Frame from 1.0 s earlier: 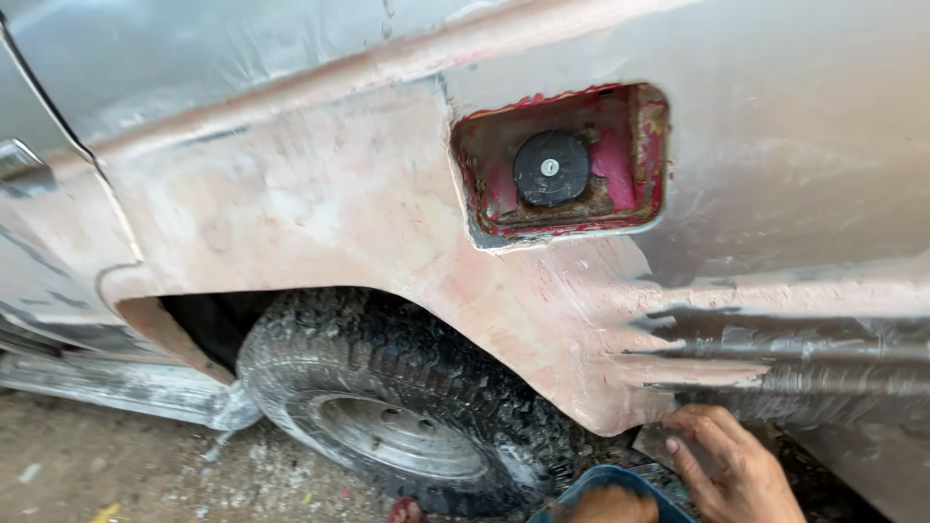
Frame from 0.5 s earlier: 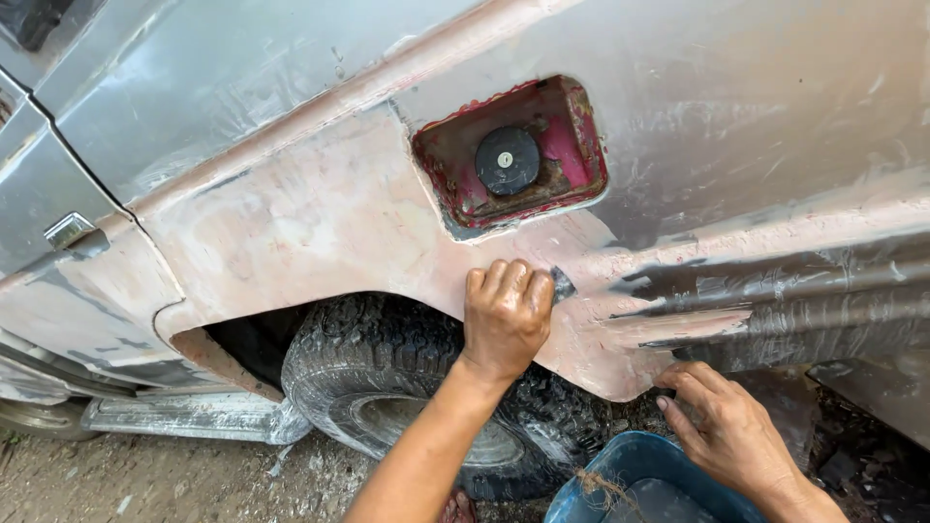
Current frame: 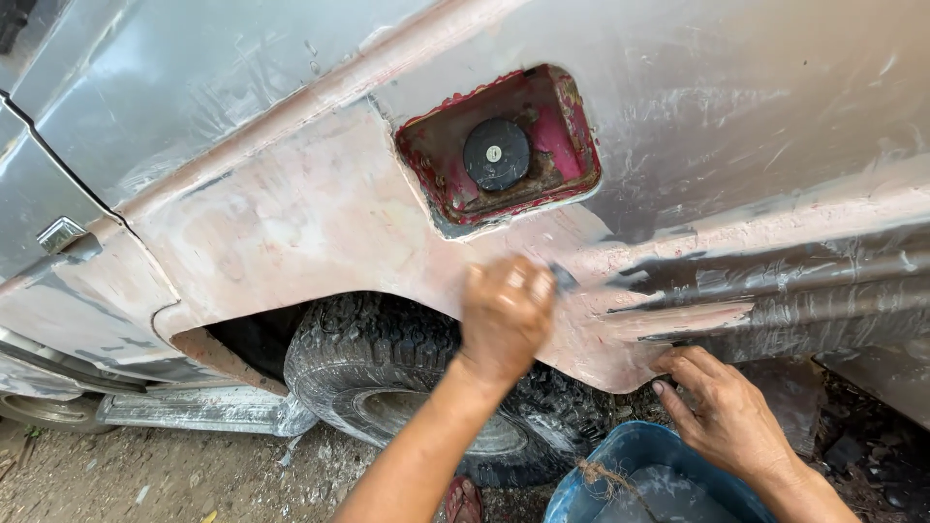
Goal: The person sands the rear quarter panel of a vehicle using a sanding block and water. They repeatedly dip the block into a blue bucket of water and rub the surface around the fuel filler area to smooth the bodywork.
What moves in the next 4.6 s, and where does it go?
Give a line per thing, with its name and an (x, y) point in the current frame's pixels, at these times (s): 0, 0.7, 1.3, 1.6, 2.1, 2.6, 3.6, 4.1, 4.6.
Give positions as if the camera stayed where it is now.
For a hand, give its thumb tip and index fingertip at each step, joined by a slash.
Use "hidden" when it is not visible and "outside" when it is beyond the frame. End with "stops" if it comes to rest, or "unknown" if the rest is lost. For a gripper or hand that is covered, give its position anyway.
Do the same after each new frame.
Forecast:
small dark gray sanding block: (559, 280) (572, 314) (529, 259) (519, 257) (519, 245) (517, 246) (536, 263) (540, 267) (547, 268)
left hand: (545, 265)/(537, 278) (558, 315)/(552, 322) (533, 253)/(521, 254) (527, 253)/(515, 262) (533, 239)/(514, 261) (532, 237)/(514, 251) (540, 252)/(521, 263) (532, 255)/(517, 267) (550, 249)/(518, 265)
right hand: (663, 392)/(657, 370) (662, 400)/(655, 381) (656, 403)/(648, 384) (654, 404)/(649, 385) (647, 402)/(643, 383) (643, 401)/(636, 382) stops

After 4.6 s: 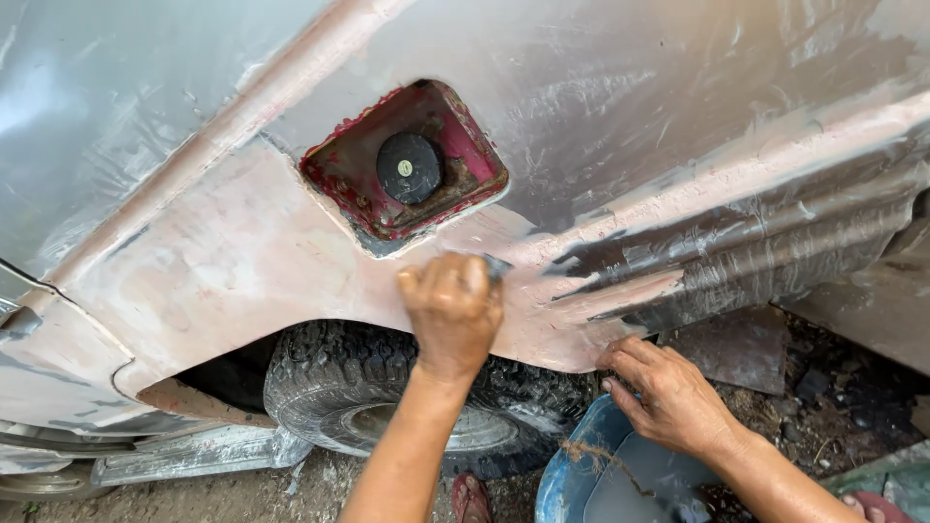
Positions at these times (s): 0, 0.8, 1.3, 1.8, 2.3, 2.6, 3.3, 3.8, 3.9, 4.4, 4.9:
small dark gray sanding block: (494, 269) (495, 269) (495, 270) (485, 263) (493, 267) (468, 252) (468, 248) (461, 257) (431, 244) (622, 492) (590, 467)
left hand: (494, 249)/(466, 270) (483, 251)/(469, 268) (486, 249)/(468, 272) (478, 248)/(465, 268) (492, 252)/(471, 274) (480, 243)/(466, 268) (473, 239)/(461, 260) (461, 242)/(448, 265) (454, 231)/(431, 255) (619, 482)/(601, 472) (584, 480)/(587, 461)
right hand: (612, 384)/(604, 367) (612, 387)/(603, 372) (614, 388)/(605, 372) (617, 387)/(608, 372) (617, 389)/(608, 374) (614, 388)/(608, 374) (617, 385)/(607, 370) (618, 384)/(610, 369) (617, 384)/(609, 367) (622, 382)/(616, 340) (543, 261)/(588, 186)

